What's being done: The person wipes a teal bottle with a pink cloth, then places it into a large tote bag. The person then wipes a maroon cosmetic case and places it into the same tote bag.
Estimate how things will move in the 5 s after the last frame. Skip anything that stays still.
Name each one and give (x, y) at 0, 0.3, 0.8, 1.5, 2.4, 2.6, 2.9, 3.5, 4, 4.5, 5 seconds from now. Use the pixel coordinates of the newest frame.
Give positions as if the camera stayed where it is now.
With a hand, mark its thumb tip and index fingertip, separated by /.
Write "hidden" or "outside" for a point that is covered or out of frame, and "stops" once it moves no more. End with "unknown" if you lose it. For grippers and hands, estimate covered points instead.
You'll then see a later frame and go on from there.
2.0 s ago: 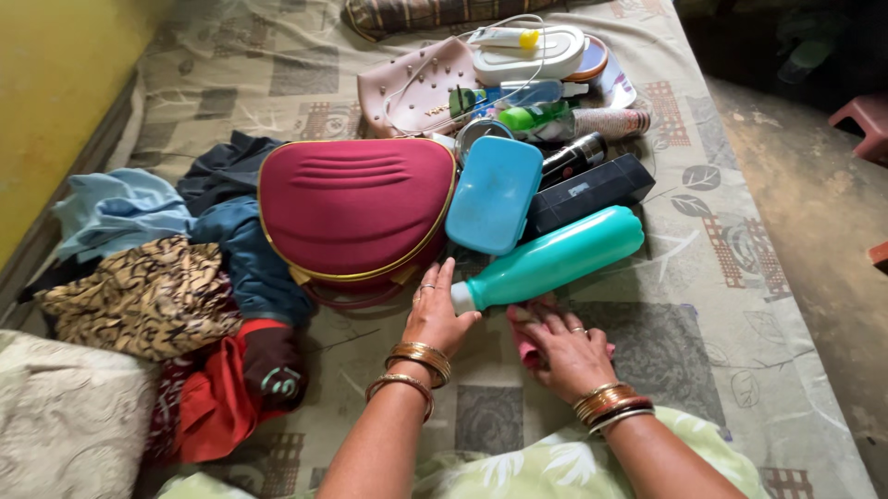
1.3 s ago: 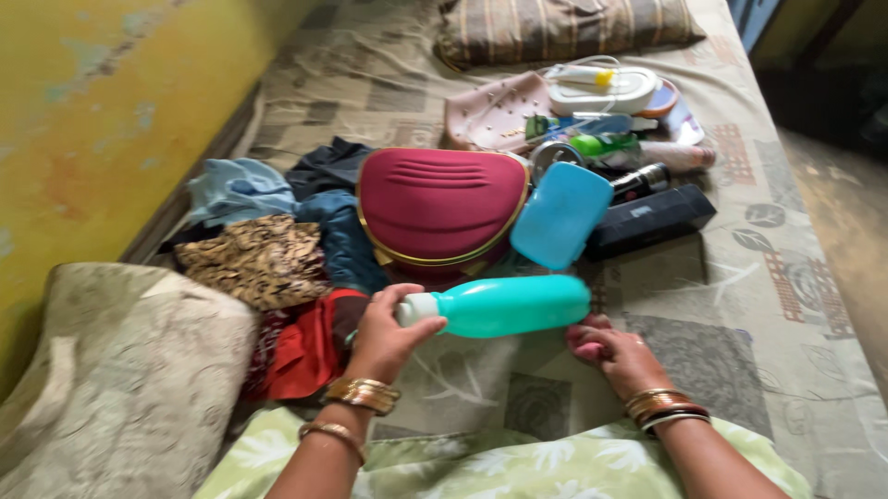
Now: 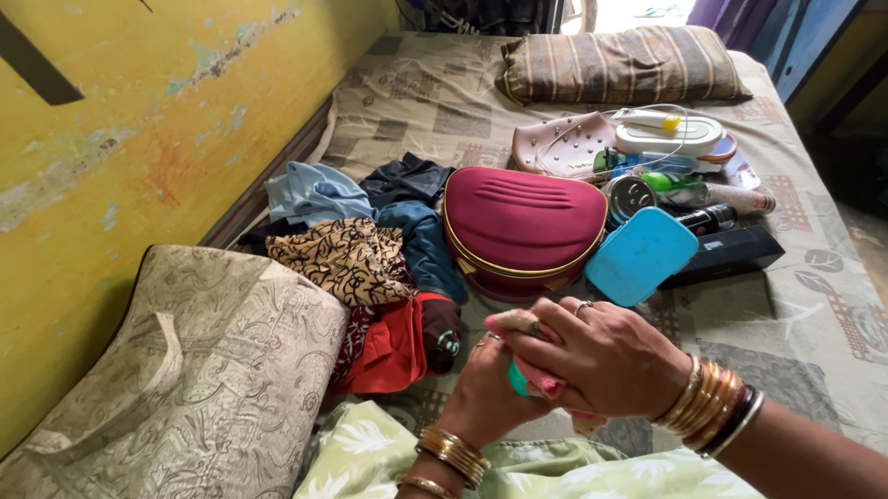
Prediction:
teal bottle with white cap: (522, 377) (504, 370) (488, 342) (484, 335) (481, 338) (479, 334) (502, 343) (499, 340) (512, 330) (514, 333) (526, 328)
pink cloth: (541, 363) (532, 375) (484, 279) (520, 297) (556, 357) (558, 330) (456, 313) (554, 333) (519, 315) (524, 325) (553, 320)
left hand: (560, 396)/(536, 329) (530, 386)/(504, 326) (522, 350)/(501, 307) (485, 326)/(462, 296) (412, 315)/(423, 302) (422, 309)/(418, 301) (441, 319)/(440, 315) (437, 299)/(422, 310) (458, 303)/(443, 289) (466, 304)/(449, 281) (465, 306)/(456, 283)
right hand: (541, 382)/(497, 325) (499, 327)/(512, 322) (492, 359)/(480, 326) (552, 247)/(513, 253) (579, 328)/(566, 328) (574, 298)/(552, 293) (452, 320)/(453, 291) (548, 312)/(538, 303) (518, 306)/(509, 302) (525, 303)/(508, 289) (551, 311)/(541, 304)

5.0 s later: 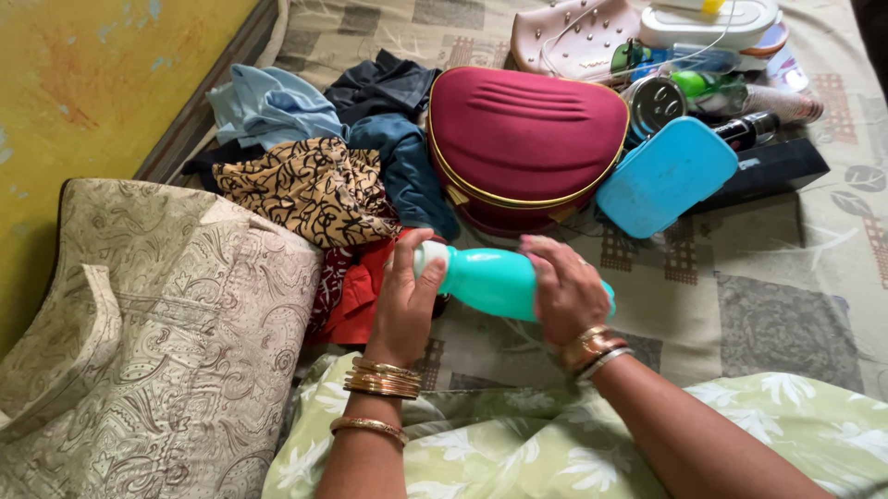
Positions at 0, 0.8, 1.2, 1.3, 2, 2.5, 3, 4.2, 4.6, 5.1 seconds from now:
teal bottle with white cap: (509, 284) (516, 295) (499, 296) (498, 297) (552, 280) (535, 288) (494, 289) hidden (494, 301) (510, 291)
pink cloth: (541, 270) (469, 286) (583, 307) (578, 306) (531, 285) (594, 297) (544, 292) (461, 245) (523, 222) (587, 238)
left hand: (437, 260)/(427, 231) (433, 266)/(427, 243) (419, 254)/(404, 272) (422, 250)/(406, 262) (480, 285)/(461, 252) (486, 276)/(461, 240) (450, 279)/(414, 239) (525, 267)/(516, 228) (610, 264)/(574, 214) (626, 249)/(605, 217)
right hand: (540, 261)/(528, 251) (470, 265)/(461, 243) (594, 279)/(580, 267) (587, 267)/(575, 259) (503, 254)/(498, 251) (602, 267)/(594, 258) (541, 249)/(520, 253) (493, 305)/(489, 261) (517, 186)/(524, 192) (593, 190)/(581, 188)

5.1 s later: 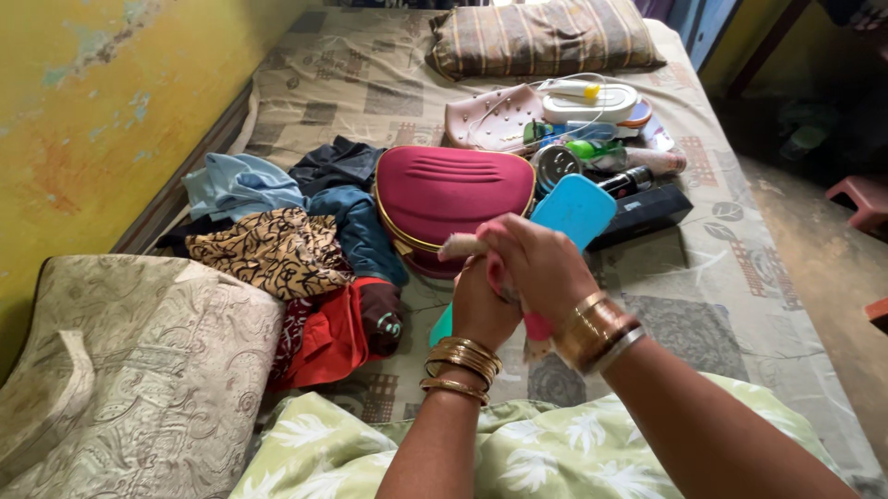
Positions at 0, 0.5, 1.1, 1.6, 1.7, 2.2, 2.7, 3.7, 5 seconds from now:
teal bottle with white cap: (447, 322) (459, 319) (467, 334) (476, 325) (472, 326) (471, 309) (463, 333) (445, 331) (389, 319)
pink cloth: (499, 270) (503, 296) (531, 249) (574, 299) (572, 298) (468, 237) (435, 274) (404, 263) (449, 262)
left hand: (534, 278)/(515, 254) (484, 278)/(456, 245) (493, 287)/(471, 254) (542, 295)/(520, 263) (539, 294)/(517, 267) (479, 272)/(464, 255) (472, 276)/(445, 244) (406, 282)/(417, 260) (361, 296)/(330, 262)
right hand: (497, 233)/(492, 233) (516, 326)/(493, 321) (437, 278)/(449, 259) (510, 253)/(527, 265) (509, 253)/(506, 263) (457, 235)/(451, 199) (396, 218)/(424, 227) (403, 216)/(383, 220) (478, 215)/(455, 223)

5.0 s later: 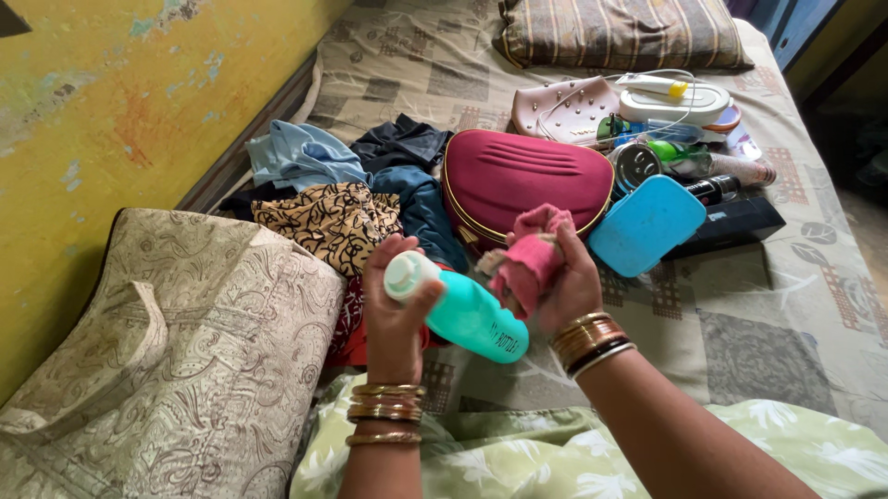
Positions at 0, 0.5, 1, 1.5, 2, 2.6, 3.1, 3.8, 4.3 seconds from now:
teal bottle with white cap: (461, 310) (430, 322) (430, 311) (435, 316) (444, 315) (442, 317) (470, 325) (477, 312) (460, 328)
pink cloth: (527, 258) (419, 286) (472, 300) (459, 286) (440, 294) (522, 318) (427, 274) (487, 279) (496, 317)
left hand: (436, 284)/(403, 245) (363, 280)/(353, 285) (348, 260)/(355, 272) (354, 288)/(346, 295) (350, 280)/(340, 287) (368, 272)/(343, 289) (400, 293)/(373, 275) (417, 282)/(393, 263) (389, 276)/(378, 280)
right hand: (566, 212)/(539, 218) (422, 295)/(410, 283) (474, 290)/(460, 285) (464, 290)/(455, 279) (410, 307)/(412, 282) (524, 304)/(521, 299) (426, 283)/(420, 274) (496, 276)/(485, 270) (492, 308)/(487, 301)

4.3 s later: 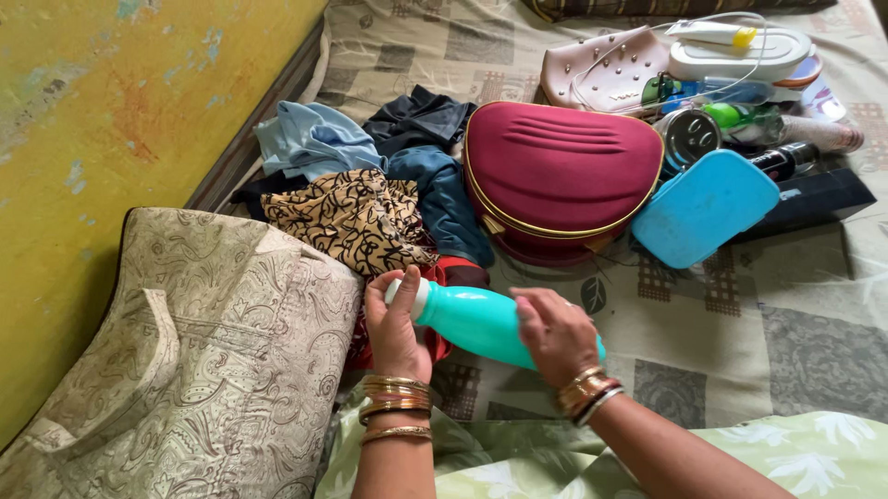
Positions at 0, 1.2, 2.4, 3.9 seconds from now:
teal bottle with white cap: (488, 324) (507, 334) (511, 325) (485, 330)
pink cloth: (527, 312) (600, 335) (558, 287) (541, 325)
left hand: (409, 271)/(398, 274) (424, 270)/(403, 278) (452, 293)/(436, 257) (414, 267)/(395, 274)
right hand: (522, 303)/(517, 293) (603, 329)/(595, 324) (571, 273)/(550, 266) (532, 332)/(535, 298)

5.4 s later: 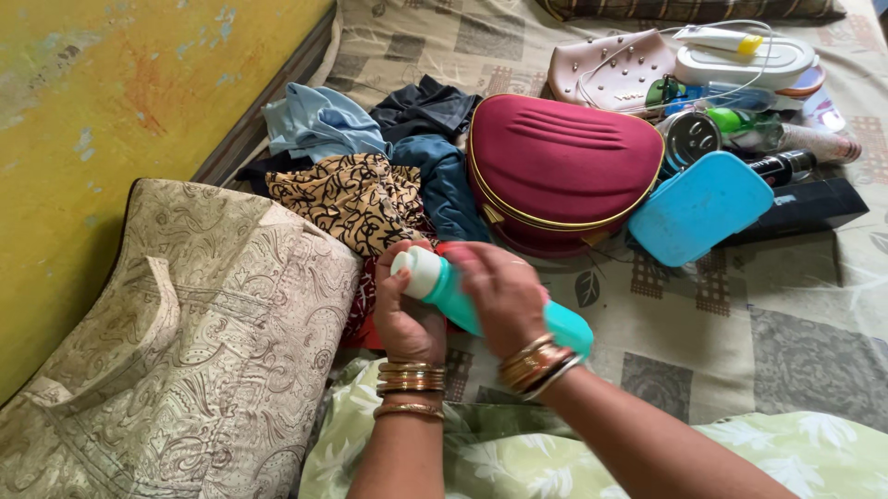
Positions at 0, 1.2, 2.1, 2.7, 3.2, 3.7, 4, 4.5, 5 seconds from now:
teal bottle with white cap: (486, 305) (504, 320) (567, 329) (549, 332) (528, 345) (503, 336) (499, 347) (500, 338) (501, 304)
pink cloth: (465, 263) (609, 323) (606, 298) (603, 274) (512, 247) (493, 251) (489, 232) (498, 249) (509, 234)
left hand: (402, 271)/(404, 246) (531, 267)/(481, 235) (615, 317)/(586, 265) (597, 321)/(568, 272) (575, 318)/(542, 260) (539, 319)/(502, 254) (525, 305)/(499, 246) (519, 303)/(494, 253) (473, 263)/(448, 232)
right hand: (469, 267)/(461, 254) (586, 289)/(584, 310) (562, 257)/(587, 258) (588, 246)/(570, 232) (498, 255)/(505, 247) (479, 203)/(461, 215) (433, 264)/(445, 254) (523, 174)/(487, 184) (574, 153)/(533, 147)

